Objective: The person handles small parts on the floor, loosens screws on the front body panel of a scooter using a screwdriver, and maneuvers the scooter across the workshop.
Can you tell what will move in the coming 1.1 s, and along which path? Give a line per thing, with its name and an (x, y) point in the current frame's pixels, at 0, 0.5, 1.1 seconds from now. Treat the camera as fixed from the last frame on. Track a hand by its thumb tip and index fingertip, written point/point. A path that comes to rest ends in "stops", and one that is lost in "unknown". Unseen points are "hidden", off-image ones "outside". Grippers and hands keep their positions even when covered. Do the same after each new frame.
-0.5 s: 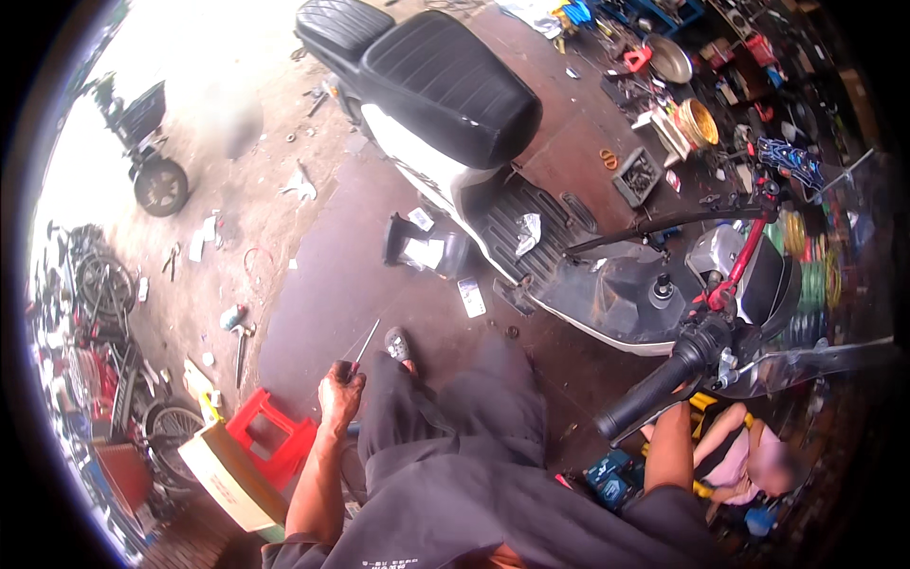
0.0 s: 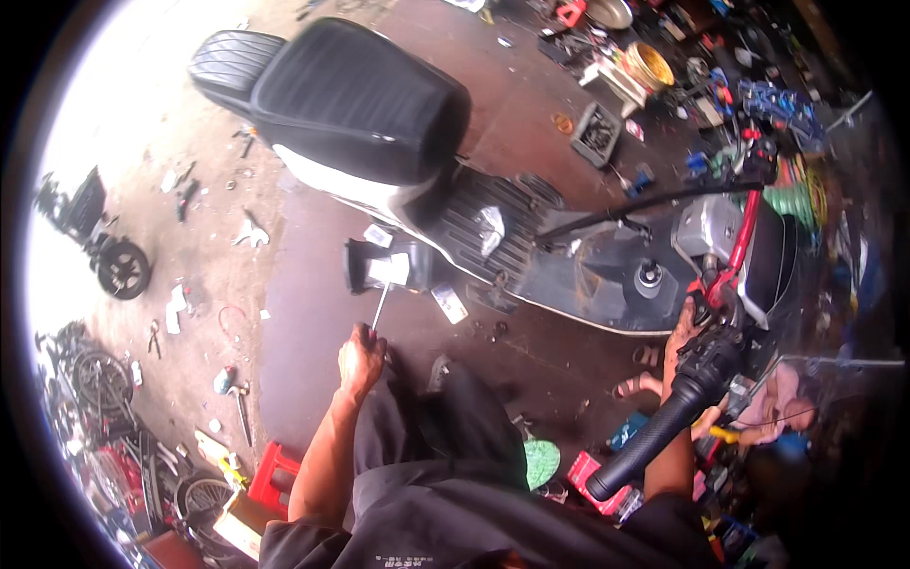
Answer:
black-handled screwdriver: (377, 317) (416, 258) (480, 239)
left hand: (380, 341)/(371, 337) (411, 277)/(408, 272) (469, 239)/(482, 231)
right hand: (693, 307)/(723, 306) (677, 314)/(717, 330) (691, 313)/(723, 319)

